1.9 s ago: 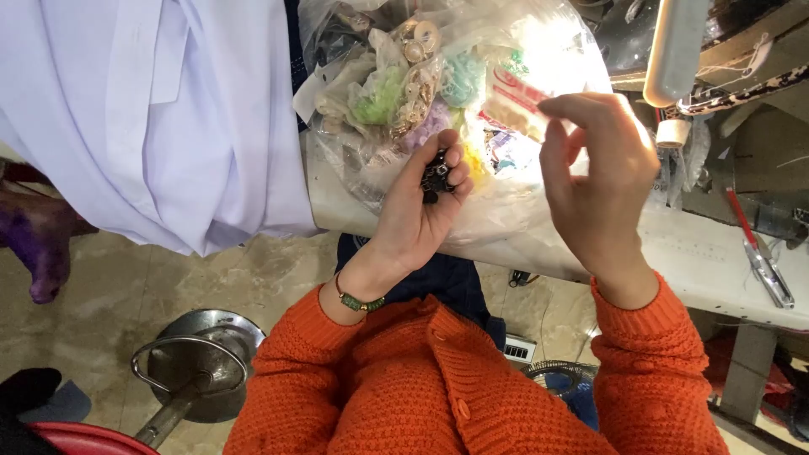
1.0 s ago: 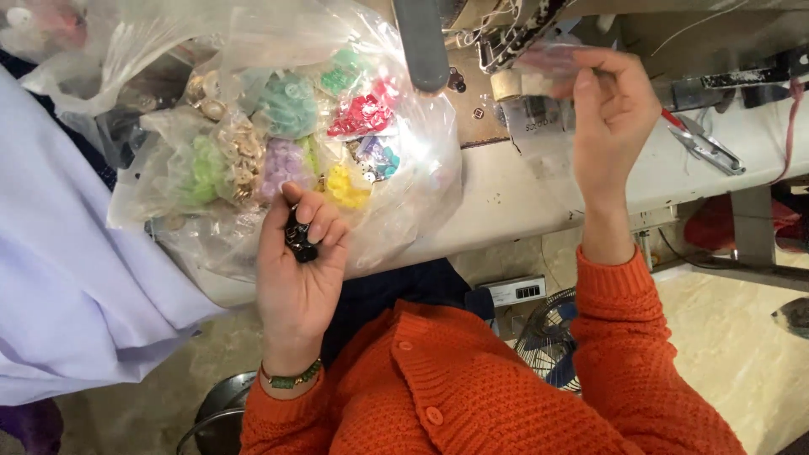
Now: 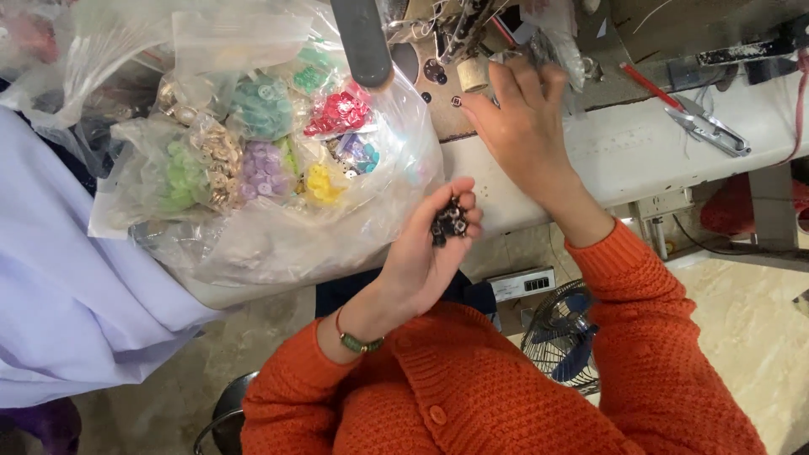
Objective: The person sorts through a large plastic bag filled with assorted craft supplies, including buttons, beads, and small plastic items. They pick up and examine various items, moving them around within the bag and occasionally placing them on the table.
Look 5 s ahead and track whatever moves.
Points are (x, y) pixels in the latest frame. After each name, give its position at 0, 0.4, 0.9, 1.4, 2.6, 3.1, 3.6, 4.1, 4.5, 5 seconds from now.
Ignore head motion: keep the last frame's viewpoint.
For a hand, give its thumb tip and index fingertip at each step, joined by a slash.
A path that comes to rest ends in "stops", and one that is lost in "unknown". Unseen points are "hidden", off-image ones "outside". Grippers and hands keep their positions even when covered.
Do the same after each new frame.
handful of black and gold buttons: (449, 221) (422, 193) (430, 183) (428, 184) (426, 186) (427, 186) (426, 187) (423, 190) (425, 186) (427, 227)
black and gold button: (456, 101) (457, 106) (439, 159) hidden hidden hidden hidden hidden hidden hidden
black and gold button: (426, 97) (426, 97) (426, 97) (425, 101) (444, 132) hidden hidden hidden hidden hidden
black and gold button: (441, 78) (441, 78) (441, 78) (441, 78) (441, 78) (441, 81) (445, 153) hidden hidden hidden
left hand: (449, 187)/(467, 184) (417, 162)/(434, 146) (418, 155)/(440, 138) (415, 160)/(441, 137) (413, 161)/(439, 137) (415, 162)/(439, 139) (413, 161)/(436, 137) (411, 161)/(440, 137) (413, 163)/(439, 136) (423, 192)/(444, 189)
right hand: (476, 92)/(475, 106) (457, 110)/(479, 108) (444, 158)/(444, 147) (433, 79)/(431, 88) (449, 133)/(447, 130) (455, 79)/(458, 86) (450, 142)/(449, 148) (433, 184)/(426, 177) (435, 178)/(443, 174) (476, 143)/(474, 135)

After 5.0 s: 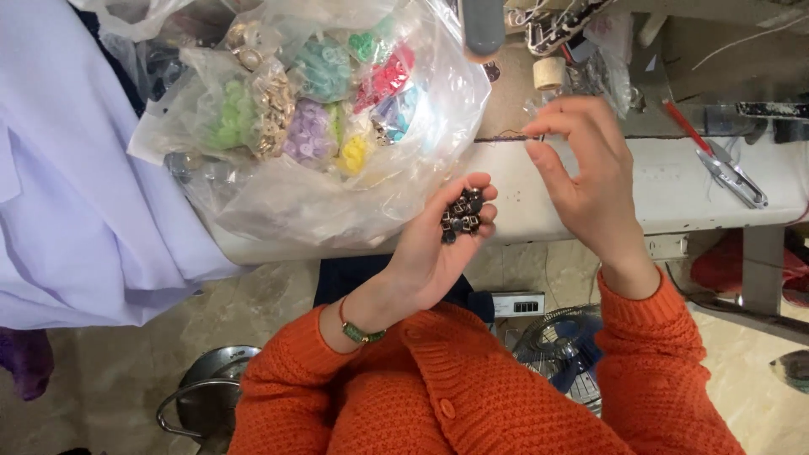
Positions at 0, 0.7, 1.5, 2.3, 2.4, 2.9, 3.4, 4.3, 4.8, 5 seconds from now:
handful of black and gold buttons: (461, 215) (284, 187) (275, 168) stops
clear zip bag of brown buttons: hidden (346, 20) (612, 175) (676, 121) (621, 118) hidden hidden (608, 87) (656, 67) (664, 66)
left hand: (465, 180)/(484, 181) (263, 155)/(272, 135) (253, 139)/(262, 115) (253, 135)/(250, 113) stops
right hand: (533, 137)/(531, 130) (346, 62)/(354, 52) (753, 151)/(699, 168) (773, 118)/(780, 80) (714, 103)/(706, 60) (671, 61)/(661, 29) (656, 38)/(648, 65) (571, 137)/(577, 88) (687, 58)/(680, 83) (692, 57)/(674, 86)

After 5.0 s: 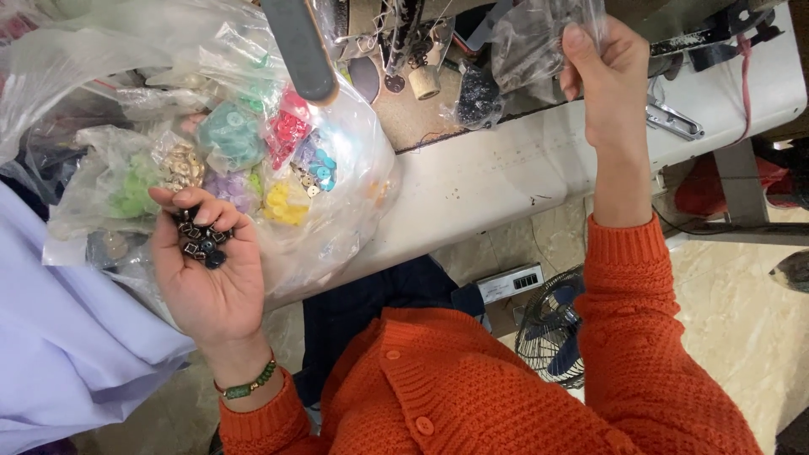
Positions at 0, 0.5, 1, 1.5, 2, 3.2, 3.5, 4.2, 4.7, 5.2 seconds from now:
handful of black and gold buttons: (202, 239) (203, 238) (204, 237) (205, 239) (204, 239) (133, 214) (145, 215) (152, 205) (140, 203) (161, 224)
large clear plastic bag of button packets: (224, 163) (224, 163) (224, 163) (224, 163) (224, 163) (242, 165) (237, 157) (217, 181) (208, 162) (208, 162)
clear zip bag of brown buttons: (541, 44) (522, 58) (518, 94) (596, 89) stops
small printed bag of black buttons: (478, 97) (478, 97) (478, 97) (484, 89) (515, 60) (516, 80) stops
packet of bronze buttons with white header: hidden hidden hidden hidden hidden hidden hidden hidden (437, 177) (560, 29)
left hand: (167, 216)/(158, 194) (170, 218)/(162, 196) (172, 215)/(163, 193) (168, 221)/(161, 196) (172, 216)/(164, 196) (88, 189)/(83, 167) (101, 191)/(98, 167) (111, 186)/(109, 162) (103, 181)/(96, 149) (120, 191)/(112, 176)
right hand: (570, 27)/(567, 55) (553, 49)/(544, 68) (591, 29)/outside (464, 133)/(463, 116) (528, 83)/(528, 81) (261, 121)/(220, 64) (152, 83)/(107, 64) (175, 83)/(217, 94) (492, 130)/(486, 132) (595, 34)/outside

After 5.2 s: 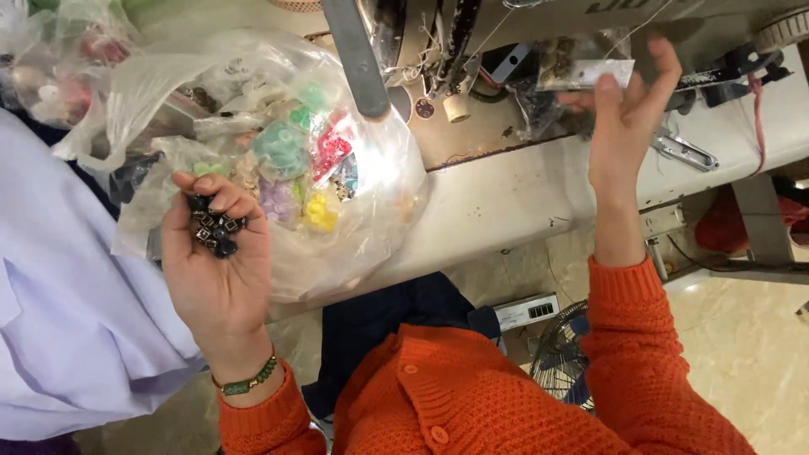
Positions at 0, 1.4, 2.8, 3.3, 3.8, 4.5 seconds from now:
handful of black and gold buttons: (215, 226) (200, 215) (216, 232) (223, 220) (254, 243) (275, 216)
large clear plastic bag of button packets: (259, 171) (272, 183) (280, 192) (279, 187) (280, 190) (288, 185)
packet of bronze buttons with white header: (575, 68) (555, 67) stops
small bag of teal buttons: (281, 150) (270, 148) (297, 235) stops
small bag of green buttons: (306, 109) hidden (338, 148) (345, 185) (304, 204) (304, 204)
small bag of red buttons: (330, 152) hidden (373, 160) (355, 146) stops
left hand: (185, 196)/(181, 182) (168, 193)/(173, 178) (183, 208)/(188, 186) (187, 196)/(192, 167) (227, 215)/(240, 187) (254, 190)/(266, 161)
right hand: (607, 73)/(647, 45) (309, 136)/(302, 138) (364, 194)/(401, 194) (329, 205)/(333, 184) (369, 193)/(338, 186) (326, 177)/(315, 107)

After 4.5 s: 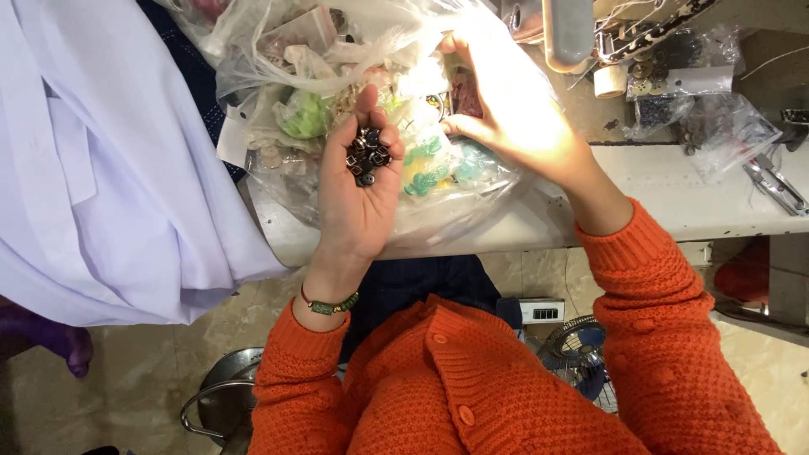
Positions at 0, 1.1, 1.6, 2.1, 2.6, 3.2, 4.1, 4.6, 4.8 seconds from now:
handful of black and gold buttons: (367, 154) (302, 95) (297, 96) (303, 95) (306, 102) (325, 126) (318, 93) (306, 39) outside
large clear plastic bag of button packets: (392, 124) (379, 104) (372, 84) (383, 92) (378, 83) (384, 81) (374, 88) stops
clear bag with a few cream buttons: hidden hidden outside (523, 205) (586, 149) (612, 118) (628, 106) stops
left hand: (355, 121)/(371, 93) (278, 51)/(294, 18) (274, 56)/(287, 19) (280, 53)/(293, 19) (289, 58)/(295, 25) (310, 82)/(317, 55) (297, 40)/(315, 24) outside/(298, 12) outside
right hand: (436, 124)/(443, 44) (424, 38)/outside (399, 7)/(402, 27) (545, 172)/(545, 177) (619, 136)/(636, 128) (653, 97)/(689, 75) (468, 167)/(464, 138) (390, 100)/(381, 32) (398, 134)/(397, 113)

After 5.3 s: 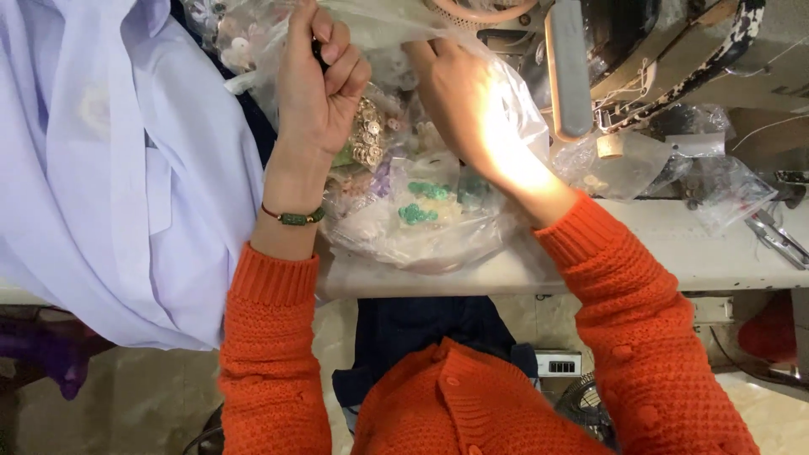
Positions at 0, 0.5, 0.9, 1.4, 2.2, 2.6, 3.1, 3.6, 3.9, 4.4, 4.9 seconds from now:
handful of black and gold buttons: (320, 53) (317, 55) (320, 56) (319, 57) (312, 52) (321, 56) (327, 59) (334, 60) (334, 63) (353, 74) (374, 86)
large clear plastic bag of button packets: (411, 136) (409, 143) (414, 143) (415, 144) (407, 137) (409, 137) (412, 142) (419, 144) (416, 142) (426, 159) (436, 167)
cloudy bag of dark buttons: hidden (513, 246) (597, 172) hidden hidden hidden hidden hidden hidden hidden hidden
left hand: (309, 1)/(323, 39) (307, 10)/(320, 42) (313, 8)/(321, 42) (315, 9)/(321, 44) (305, 7)/(313, 40) (311, 4)/(327, 42) (320, 13)/(331, 44) (327, 15)/(333, 47) (321, 16)/(339, 48) (345, 22)/(359, 58) (369, 34)/(383, 74)
right hand: (430, 66)/(419, 52) (552, 275)/(556, 238) (636, 188)/(597, 176) (579, 135)/(607, 112) (521, 222)/(527, 186) (411, 118)/(453, 139) (423, 130)/(431, 135) (470, 104)/(448, 91) (453, 116)/(444, 65) (461, 187)/(462, 162) (482, 155)/(493, 141)

